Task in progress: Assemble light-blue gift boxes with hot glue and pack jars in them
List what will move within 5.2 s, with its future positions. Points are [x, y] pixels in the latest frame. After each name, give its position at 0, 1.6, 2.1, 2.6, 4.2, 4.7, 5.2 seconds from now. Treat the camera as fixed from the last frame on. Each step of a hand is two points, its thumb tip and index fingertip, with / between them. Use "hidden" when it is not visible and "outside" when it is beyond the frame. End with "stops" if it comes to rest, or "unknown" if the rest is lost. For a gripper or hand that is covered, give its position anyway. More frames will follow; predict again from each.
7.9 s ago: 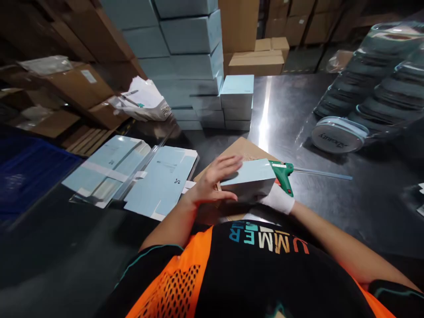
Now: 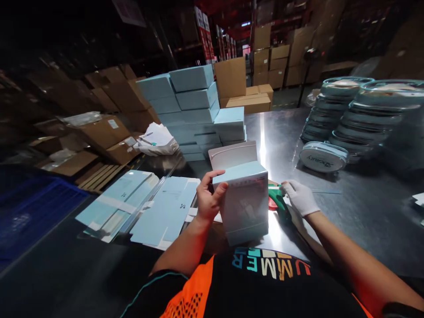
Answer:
green hot glue gun: [277, 196] [273, 199] [273, 199] [273, 199] [277, 187] [276, 195] [275, 204]
light-blue gift box: [242, 200] hidden [250, 204] [256, 209] [239, 191] stops
clear oval jar with light-blue trim: [323, 157] [319, 159] [286, 179] [255, 198] hidden hidden hidden
right hand: [276, 179]/[279, 187] [317, 155]/[326, 151] [282, 211]/[265, 178] [319, 217]/[296, 182] [269, 193]/[270, 190] unknown

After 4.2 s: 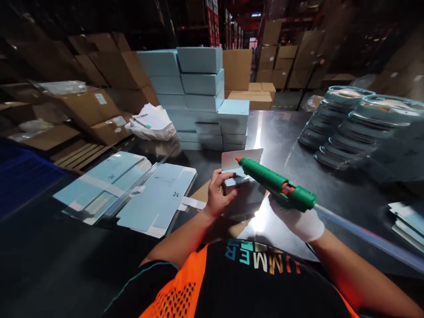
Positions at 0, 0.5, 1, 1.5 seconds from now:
green hot glue gun: [277, 184] [275, 192] [273, 200] [271, 209]
light-blue gift box: [240, 184] [241, 184] [240, 187] [239, 194]
left hand: [242, 187]/[234, 176] [243, 186]/[235, 175] [228, 179]/[224, 172] [231, 189]/[228, 180]

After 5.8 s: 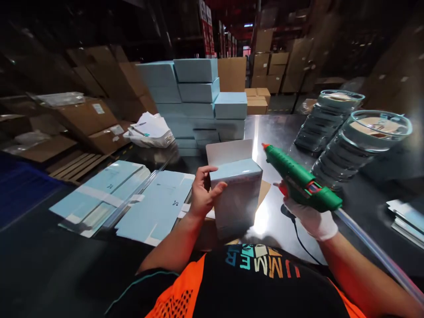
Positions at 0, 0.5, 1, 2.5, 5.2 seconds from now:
light-blue gift box: [236, 196] [246, 190] [248, 195] [247, 168] [234, 196]
clear oval jar with light-blue trim: [376, 130] [376, 130] [376, 130] [423, 94] hidden
left hand: [226, 182]/[215, 171] [239, 188]/[225, 174] [227, 183]/[218, 171] [222, 192]/[210, 169] [240, 196]/[233, 186]

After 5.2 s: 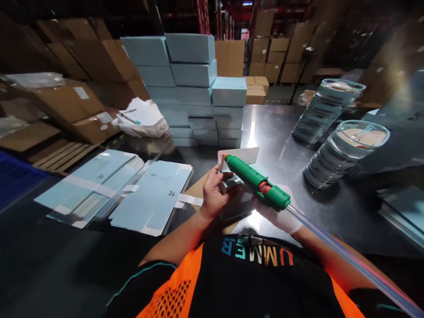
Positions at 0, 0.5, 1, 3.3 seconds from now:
green hot glue gun: hidden [268, 188] [272, 199] [272, 199]
light-blue gift box: [235, 184] [236, 183] [235, 184] [234, 68]
light-blue gift box: [152, 195] [152, 195] [152, 195] [227, 173]
left hand: [239, 186]/[231, 175] [226, 178]/[221, 170] [228, 184]/[224, 175] [219, 171]/[213, 174]

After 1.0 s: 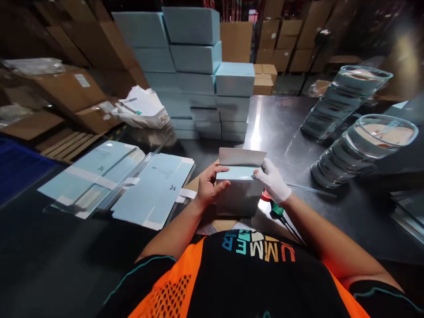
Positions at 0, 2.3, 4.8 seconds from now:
light-blue gift box: [238, 184] [241, 49] [241, 49]
light-blue gift box: [155, 189] [231, 170] [242, 180]
left hand: [231, 182]/[227, 171] [221, 168]/[216, 170] [236, 175]/[225, 160]
right hand: [247, 172]/[248, 160] [271, 161]/[284, 138] unknown

